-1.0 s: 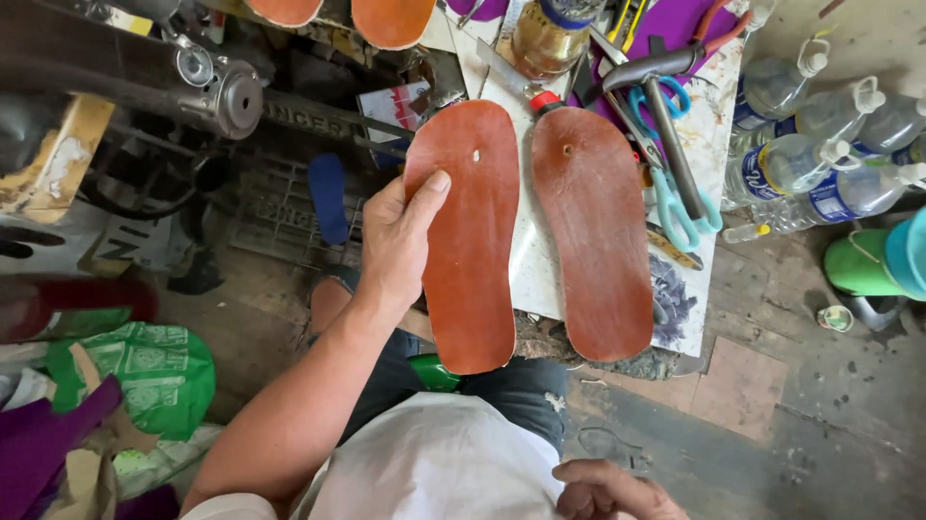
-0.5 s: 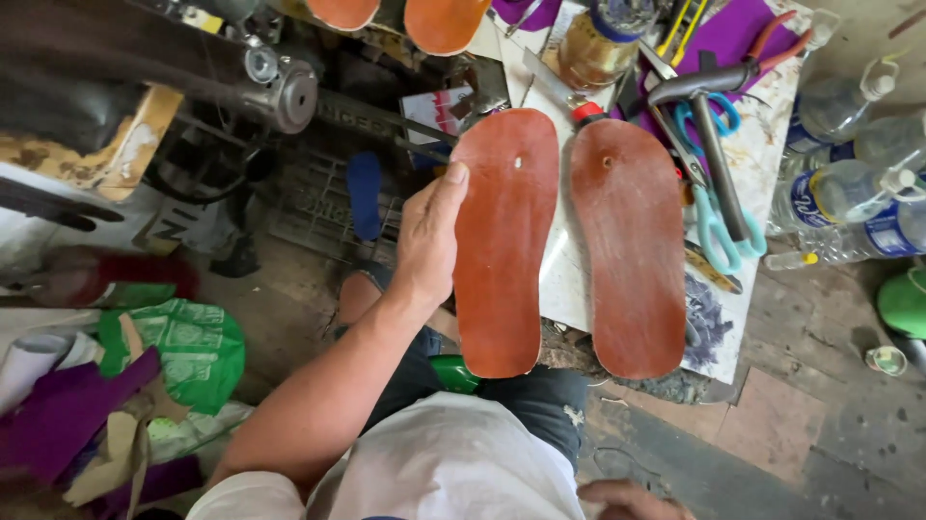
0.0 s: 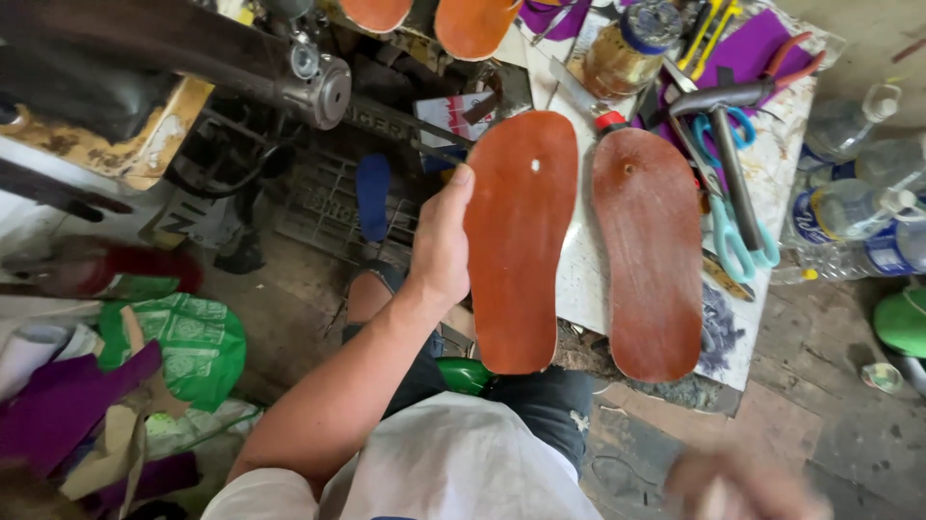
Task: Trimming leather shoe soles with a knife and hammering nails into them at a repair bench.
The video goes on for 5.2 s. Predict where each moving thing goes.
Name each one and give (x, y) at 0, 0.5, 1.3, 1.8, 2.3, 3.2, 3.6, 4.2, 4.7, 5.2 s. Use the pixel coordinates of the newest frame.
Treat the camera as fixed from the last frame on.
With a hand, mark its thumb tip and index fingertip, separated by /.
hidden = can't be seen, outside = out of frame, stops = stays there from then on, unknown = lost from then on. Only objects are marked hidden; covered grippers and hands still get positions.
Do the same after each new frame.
brown leather sole with toe hole: (517, 241) (510, 248) (544, 245) (564, 242) (557, 206) (708, 166) (674, 216) (644, 260) (631, 259) hidden
darker brown leather sole with toe hole: (651, 253) (651, 253) (567, 246) (586, 244) (586, 204) (671, 179) (736, 233) (673, 272) (657, 267) (640, 225)
left hand: (462, 166)/(509, 163) (446, 166)/(526, 165) (539, 226)/(586, 140) (549, 238)/(608, 140) (539, 179)/(607, 101) (713, 247)/(669, 92) (672, 213)/(682, 95) (638, 222)/(671, 154) (622, 235)/(643, 154) (592, 194)/(583, 152)
right hand: (733, 435)/(703, 414) (691, 263)/(697, 258) (526, 321)/(559, 279) (530, 316)/(581, 271) (525, 317)/(599, 251) (651, 273)/(666, 266) (774, 282)/(780, 275) (722, 290)/(723, 257) (705, 282)/(722, 245) (686, 267)/(751, 222)

